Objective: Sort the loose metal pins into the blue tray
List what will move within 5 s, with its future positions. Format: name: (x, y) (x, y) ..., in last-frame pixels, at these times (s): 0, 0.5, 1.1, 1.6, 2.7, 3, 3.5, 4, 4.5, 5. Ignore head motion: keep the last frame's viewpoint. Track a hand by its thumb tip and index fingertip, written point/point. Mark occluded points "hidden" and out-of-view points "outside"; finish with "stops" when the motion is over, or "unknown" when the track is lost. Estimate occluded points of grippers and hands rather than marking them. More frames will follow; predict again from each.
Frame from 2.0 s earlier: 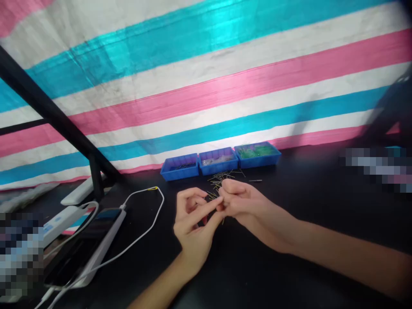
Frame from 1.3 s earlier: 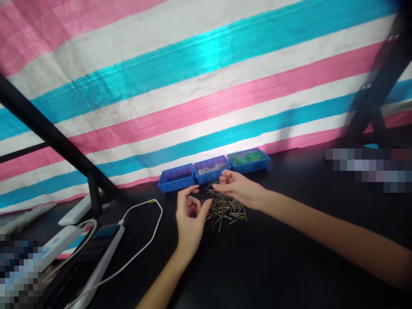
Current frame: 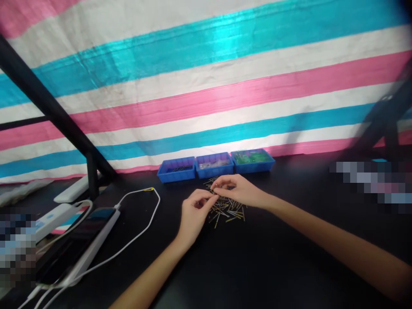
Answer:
pile of metal pins: (225, 210) (225, 210) (225, 210) (225, 210) (225, 210) (225, 210) (227, 197) (221, 193) (221, 198) (221, 198)
thin metal pin: hidden (210, 186) (208, 188) (206, 177) hidden hidden hidden hidden hidden hidden
left hand: (217, 198)/(216, 200) (208, 192)/(208, 189) (206, 190)/(205, 188) (210, 193)/(206, 187) (178, 181)/(181, 177) (197, 185)/(199, 184) (218, 211)/(213, 190) (222, 207)/(216, 191) (226, 197)/(227, 197) (222, 194)/(224, 193)
right hand: (216, 191)/(211, 191) (215, 188)/(212, 187) (212, 192)/(210, 194) (211, 170)/(204, 170) (184, 171)/(181, 165) (222, 200)/(221, 188) (241, 223)/(231, 184) (223, 200)/(220, 195) (226, 193)/(223, 190) (228, 188)/(224, 188)

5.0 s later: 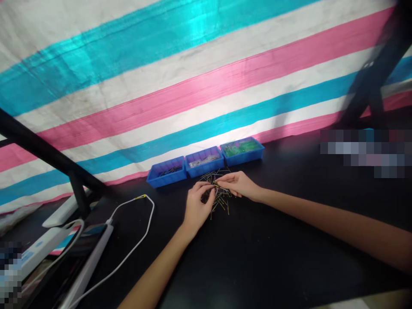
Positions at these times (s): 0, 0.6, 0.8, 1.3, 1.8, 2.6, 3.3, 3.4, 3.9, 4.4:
thin metal pin: hidden hidden hidden (214, 189) (217, 191) (199, 178) hidden hidden hidden hidden
left hand: (214, 191)/(216, 189) (214, 191)/(214, 188) (214, 191)/(216, 189) (212, 191)/(212, 190) (218, 195)/(221, 193) (197, 182)/(198, 177) (186, 179)/(181, 166) (207, 199)/(201, 175) (217, 210)/(212, 185) (211, 199)/(213, 188)
right hand: (218, 183)/(215, 184) (219, 186)/(212, 180) (219, 191)/(212, 185) (218, 194)/(213, 190) (221, 190)/(217, 190) (219, 183)/(220, 186) (218, 201)/(214, 181) (220, 202)/(216, 177) (222, 206)/(214, 184) (221, 193)/(217, 192)

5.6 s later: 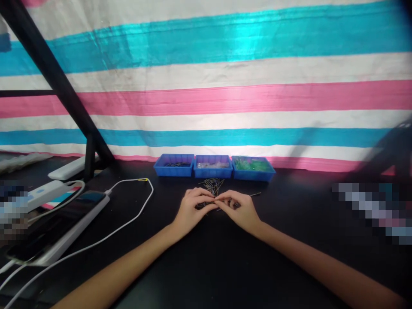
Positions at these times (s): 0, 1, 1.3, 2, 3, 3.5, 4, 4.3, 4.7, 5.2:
pile of metal pins: (213, 191) (213, 191) (213, 191) (222, 196) (209, 193) stops
thin metal pin: (214, 201) (199, 178) (168, 165) hidden hidden hidden hidden hidden hidden hidden
thin metal pin: hidden hidden hidden hidden hidden (218, 201) (214, 200) (178, 166) (171, 165) hidden
left hand: (218, 206)/(217, 202) (198, 182)/(195, 176) (169, 165)/(167, 163) (213, 207)/(218, 198) (226, 220)/(229, 204) (218, 206)/(218, 204) (215, 200)/(217, 199) (179, 170)/(178, 164) (170, 165)/(170, 162) (175, 166)/(175, 159)
right hand: (218, 202)/(216, 200) (225, 194)/(221, 192) (220, 203)/(214, 202) (237, 194)/(246, 183) (223, 195)/(224, 193) (219, 199)/(220, 197) (216, 203)/(216, 205) (223, 193)/(223, 196) (218, 201)/(220, 201) (220, 203)/(221, 202)

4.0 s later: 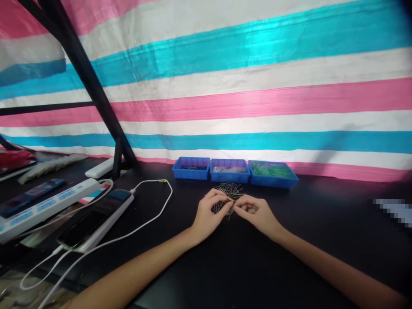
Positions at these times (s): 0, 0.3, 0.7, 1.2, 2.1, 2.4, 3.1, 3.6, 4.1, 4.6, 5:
thin metal pin: (232, 205) (196, 169) (189, 168) hidden hidden hidden hidden hidden hidden hidden hidden
left hand: (233, 205)/(235, 204) (197, 173)/(196, 167) (188, 168)/(187, 164) (193, 169)/(192, 162) (232, 217)/(238, 204) (228, 208)/(229, 208) (234, 208)/(235, 208) (237, 210)/(239, 208) (237, 211)/(236, 205) (231, 212)/(231, 211) (232, 213)/(231, 212)
right hand: (235, 208)/(234, 209) (241, 199)/(241, 201) (236, 206)/(237, 206) (237, 208)/(238, 207) (236, 213)/(237, 210) (237, 210)/(240, 210) (238, 206)/(233, 205) (236, 214)/(233, 210) (242, 203)/(238, 200) (238, 212)/(237, 199) (239, 209)/(237, 203)

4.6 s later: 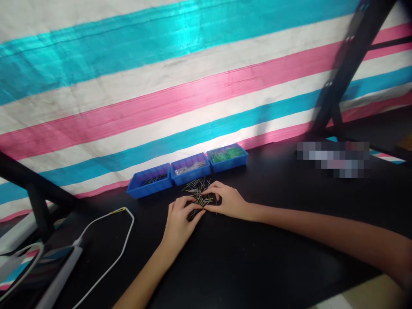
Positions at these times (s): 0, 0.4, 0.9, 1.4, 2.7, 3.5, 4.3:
thin metal pin: hidden hidden hidden (202, 203) (147, 185) hidden hidden
left hand: (201, 211)/(202, 209) (202, 211)/(201, 210) (203, 210)/(199, 207) (199, 208)/(201, 205) (145, 186)/(144, 184) (172, 221)/(173, 203) (192, 207)/(194, 202)
right hand: (207, 207)/(203, 195) (207, 204)/(204, 199) (207, 196)/(204, 194) (205, 203)/(201, 201) (206, 200)/(204, 201) (209, 208)/(208, 189) (210, 206)/(203, 199)

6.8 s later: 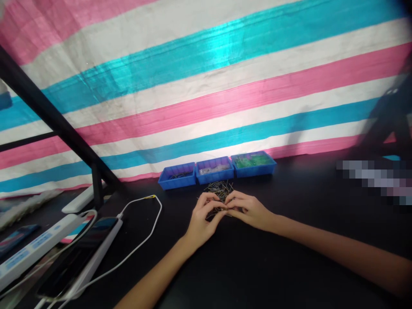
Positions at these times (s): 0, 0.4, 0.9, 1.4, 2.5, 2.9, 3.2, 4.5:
thin metal pin: hidden (225, 203) (214, 195) (170, 178) hidden hidden hidden hidden
left hand: (224, 212)/(227, 208) (223, 208)/(224, 204) (212, 197)/(213, 194) (170, 180)/(168, 177) (212, 213)/(212, 197) (214, 210)/(214, 201) (213, 208)/(210, 203) (227, 215)/(226, 212)
right hand: (229, 213)/(226, 213) (233, 204)/(226, 202) (231, 203)/(228, 204) (231, 223)/(224, 221) (230, 212)/(226, 195) (229, 211)/(225, 199) (231, 208)/(226, 201) (234, 215)/(228, 218)

